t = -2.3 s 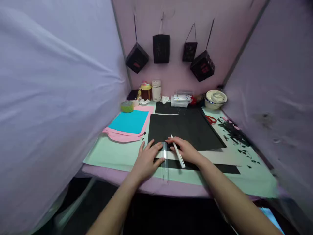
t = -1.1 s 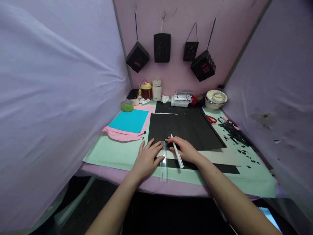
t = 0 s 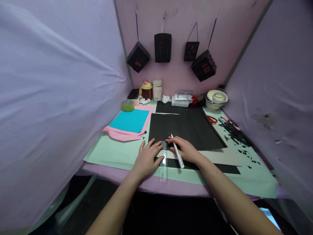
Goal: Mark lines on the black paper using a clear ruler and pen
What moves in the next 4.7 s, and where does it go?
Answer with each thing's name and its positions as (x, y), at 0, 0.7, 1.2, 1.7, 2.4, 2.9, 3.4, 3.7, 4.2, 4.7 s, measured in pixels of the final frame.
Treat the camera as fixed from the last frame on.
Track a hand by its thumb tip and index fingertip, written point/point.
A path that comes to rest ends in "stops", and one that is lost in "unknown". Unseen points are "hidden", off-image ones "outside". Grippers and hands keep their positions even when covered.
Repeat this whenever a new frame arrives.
white pen: (178, 152) (178, 152) (177, 152) (177, 152) (177, 152) (182, 127) (177, 131) (176, 131) (184, 130) (176, 138)
left hand: (163, 156)/(164, 146) (163, 155)/(165, 146) (163, 155)/(164, 146) (163, 155)/(164, 146) (163, 155)/(164, 146) (163, 155)/(164, 146) (163, 155)/(165, 146) (163, 155)/(164, 147) (163, 155)/(164, 146) (163, 160)/(158, 147)
right hand: (171, 149)/(167, 144) (172, 149)/(166, 144) (172, 149)/(167, 144) (171, 149)/(167, 144) (171, 149)/(167, 145) (172, 132)/(172, 135) (168, 134)/(171, 140) (168, 135)/(170, 140) (173, 130)/(172, 133) (168, 135)/(165, 134)

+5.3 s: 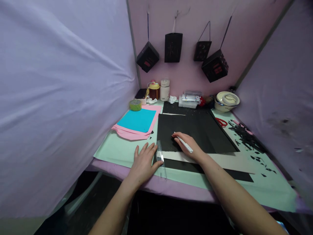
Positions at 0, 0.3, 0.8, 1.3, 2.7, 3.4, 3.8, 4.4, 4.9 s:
white pen: (184, 143) (187, 143) (182, 148) (182, 148) (177, 150) (181, 146) (179, 149) stops
right hand: (176, 139)/(173, 137) (178, 139)/(175, 136) (173, 147)/(170, 140) (173, 148)/(170, 140) (170, 147)/(164, 142) (172, 142)/(167, 139) (171, 145)/(166, 142) stops

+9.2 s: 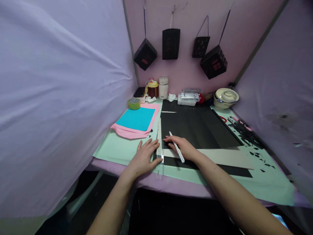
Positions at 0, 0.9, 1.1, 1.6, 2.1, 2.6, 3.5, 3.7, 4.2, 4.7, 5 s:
white pen: (177, 148) (177, 148) (177, 148) (184, 139) (176, 129) stops
right hand: (170, 145)/(163, 141) (170, 145)/(164, 141) (170, 145)/(164, 141) (174, 133)/(169, 129) (166, 132)/(165, 135) stops

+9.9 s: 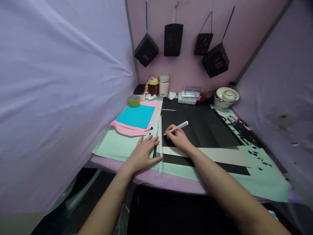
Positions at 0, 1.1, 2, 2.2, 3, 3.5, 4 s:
clear plastic ruler: hidden (160, 155) (159, 156) (159, 155) (131, 123) (128, 123) (128, 123)
white pen: (177, 128) (174, 129) (178, 127) (177, 128) (176, 131) (174, 129) (142, 111)
right hand: (167, 132)/(167, 134) (165, 132)/(166, 136) (167, 129)/(169, 132) (167, 129)/(168, 132) (168, 127)/(166, 130) (173, 126)/(175, 116) (180, 129)/(181, 116)

